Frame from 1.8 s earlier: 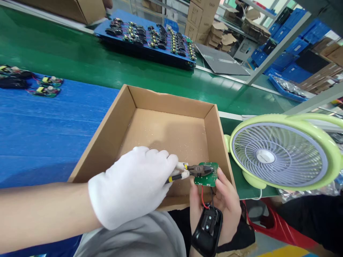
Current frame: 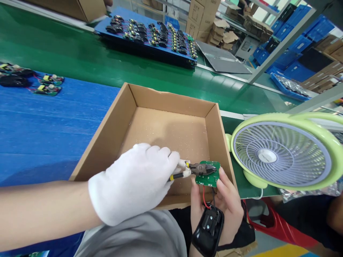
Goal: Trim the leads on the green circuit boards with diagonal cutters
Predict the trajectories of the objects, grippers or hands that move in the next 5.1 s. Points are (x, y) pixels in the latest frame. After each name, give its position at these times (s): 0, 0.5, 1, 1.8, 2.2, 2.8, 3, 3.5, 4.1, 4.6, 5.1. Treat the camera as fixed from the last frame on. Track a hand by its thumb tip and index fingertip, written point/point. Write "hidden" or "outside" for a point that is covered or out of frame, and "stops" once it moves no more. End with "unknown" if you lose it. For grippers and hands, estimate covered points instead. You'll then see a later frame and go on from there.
left hand: (163, 168)/(165, 171) (164, 171)/(166, 175) (165, 173)/(166, 175) (158, 169)/(164, 172) (157, 167)/(166, 171) (156, 166)/(162, 175) (158, 165)/(163, 172) (159, 163)/(167, 167) (158, 161)/(160, 173) (156, 162)/(158, 177) (160, 164)/(159, 175)
right hand: (176, 190)/(217, 177) (183, 189)/(216, 179) (181, 188)/(220, 177) (172, 195)/(219, 175) (173, 196)/(217, 176) (189, 183)/(215, 181) (193, 181)/(220, 180) (175, 192)/(219, 177) (191, 180)/(221, 180) (190, 181)/(220, 181) (191, 183)/(219, 182)

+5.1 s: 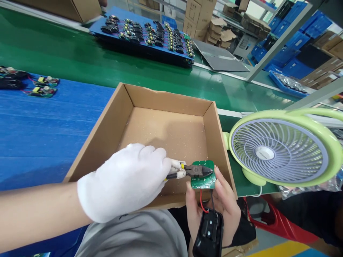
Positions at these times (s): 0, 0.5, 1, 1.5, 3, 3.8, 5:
left hand: (156, 163)/(155, 175) (155, 170)/(155, 181) (157, 167)/(158, 173) (157, 169)/(154, 175) (156, 171)/(153, 178) (156, 170)/(158, 177) (153, 168)/(153, 181)
right hand: (188, 182)/(215, 180) (188, 181)/(219, 180) (187, 180)/(218, 179) (192, 181)/(217, 178) (193, 179)/(210, 177) (192, 185)/(215, 184) (194, 174)/(201, 181)

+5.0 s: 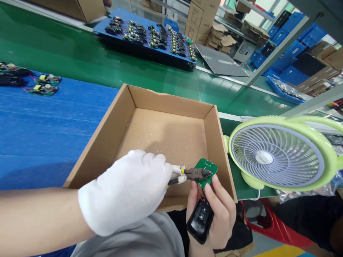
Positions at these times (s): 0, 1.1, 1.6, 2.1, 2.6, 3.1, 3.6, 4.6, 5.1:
diagonal cutters with black and yellow handles: (185, 174) (186, 174) (187, 173) (187, 172) (185, 173) (185, 169) (183, 163) (178, 168) (173, 154)
green circuit board with wired black plug housing: (205, 173) (204, 175) (203, 177) (203, 178) (201, 180) (201, 178) (206, 178) (211, 177) (214, 175)
left hand: (155, 169)/(154, 183) (155, 173)/(157, 182) (159, 172)/(162, 178) (159, 167)/(159, 177) (159, 168)/(156, 179) (160, 165)/(158, 174) (164, 160)/(162, 168) (158, 163)/(161, 173) (164, 156)/(162, 162)
right hand: (196, 177)/(203, 184) (194, 182)/(207, 185) (194, 188)/(214, 189) (196, 190)/(219, 198) (197, 191)/(222, 202) (200, 188)/(223, 200) (205, 187)/(228, 198) (211, 186)/(235, 194) (219, 184)/(230, 185)

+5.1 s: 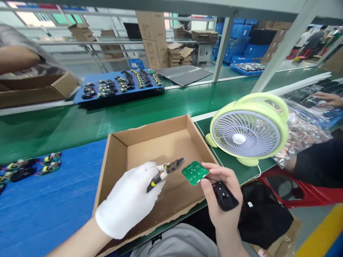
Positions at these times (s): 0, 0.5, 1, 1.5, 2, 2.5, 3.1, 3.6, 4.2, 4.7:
diagonal cutters with black and yellow handles: (166, 171) (170, 159) (179, 163) (179, 167) (181, 175) (176, 182) (168, 185) (172, 187) (172, 188) (171, 185)
green circuit board with wired black plug housing: (195, 173) (195, 166) (196, 162) (197, 165) (194, 167) (189, 166) (186, 168) (189, 169) stops
left hand: (158, 176)/(160, 181) (169, 172)/(164, 166) (175, 181)/(171, 168) (173, 185)/(169, 170) (163, 186)/(165, 184) (150, 188)/(155, 196) (151, 191)/(150, 201) (151, 198)/(155, 198) (147, 199)/(151, 207) (149, 195)/(154, 199)
right hand: (202, 178)/(208, 175) (193, 172)/(202, 165) (192, 166)/(200, 155) (193, 173)/(200, 162) (193, 178)/(201, 173) (191, 178)/(196, 167) (187, 176)/(192, 166) (189, 179)/(194, 172) stops

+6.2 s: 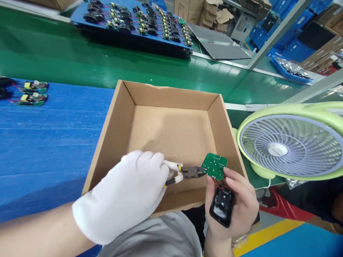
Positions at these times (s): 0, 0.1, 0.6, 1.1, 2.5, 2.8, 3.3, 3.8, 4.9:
left hand: (153, 176)/(159, 179) (150, 176)/(159, 180) (150, 176)/(155, 185) (153, 172)/(161, 179) (156, 169)/(157, 177) (152, 171)/(156, 179) (153, 174)/(155, 184) (151, 172)/(153, 180) (147, 176)/(155, 182)

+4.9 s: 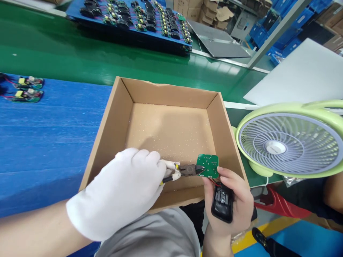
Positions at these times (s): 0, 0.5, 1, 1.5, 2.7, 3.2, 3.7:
diagonal cutters with black and yellow handles: (179, 171) (179, 169) (179, 172) (179, 170) hidden hidden (150, 167)
green circuit board with wired black plug housing: (207, 166) (208, 167) (208, 168) (207, 166) hidden hidden (207, 192)
right hand: (207, 173)/(217, 178) (205, 173)/(211, 184) (205, 174)/(211, 186) (204, 172)/(212, 180) unknown

